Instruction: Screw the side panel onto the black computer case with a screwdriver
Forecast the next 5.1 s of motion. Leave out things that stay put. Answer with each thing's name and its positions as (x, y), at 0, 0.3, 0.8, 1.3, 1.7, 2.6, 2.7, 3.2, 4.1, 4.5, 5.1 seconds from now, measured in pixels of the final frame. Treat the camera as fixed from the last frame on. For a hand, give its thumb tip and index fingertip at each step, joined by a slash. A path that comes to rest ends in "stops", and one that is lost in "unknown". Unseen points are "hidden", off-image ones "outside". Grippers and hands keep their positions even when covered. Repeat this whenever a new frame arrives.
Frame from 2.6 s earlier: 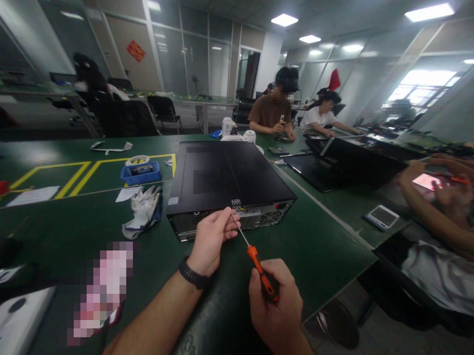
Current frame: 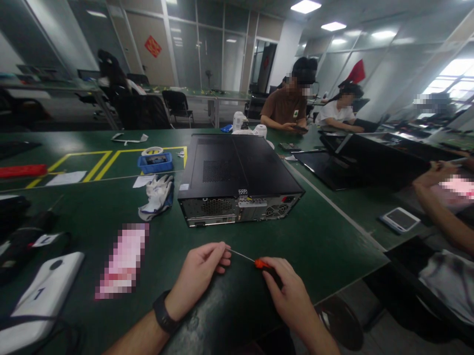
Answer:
orange and black screwdriver: (259, 263) (258, 264) (254, 265) (255, 267) (255, 266) (267, 258) (269, 257) (269, 246) (265, 239) stops
left hand: (228, 245)/(231, 250) (224, 253)/(229, 257) (218, 268)/(225, 264) (218, 274)/(226, 268) (218, 272)/(224, 261) (216, 262)/(215, 248) (215, 262)/(215, 248) (214, 256)/(214, 244) stops
right hand: (267, 270)/(260, 262) (266, 269)/(259, 263) (264, 269)/(256, 261) (265, 271)/(256, 262) (265, 270)/(256, 261) (272, 266)/(268, 254) (273, 266)/(270, 254) (273, 258)/(271, 243) (268, 250)/(267, 236) stops

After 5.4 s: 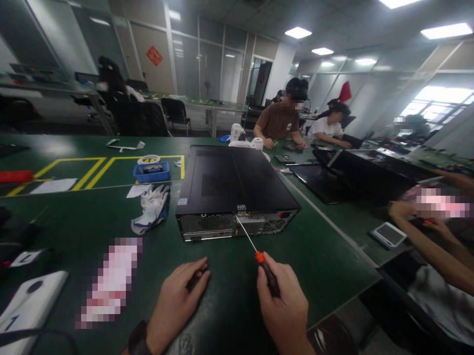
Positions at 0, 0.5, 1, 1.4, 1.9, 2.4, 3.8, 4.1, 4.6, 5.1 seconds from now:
left hand: (207, 275)/(208, 261) (207, 275)/(209, 261) (215, 254)/(217, 237) (228, 224)/(231, 207) (231, 218)/(233, 208) stops
right hand: (263, 270)/(262, 256) (261, 273)/(258, 257) (254, 270)/(252, 257) (257, 273)/(260, 266) (264, 268)/(265, 261) (262, 273)/(263, 268) (259, 278)/(264, 267) (259, 277)/(264, 268) (257, 279)/(261, 271) (258, 275)/(263, 270)

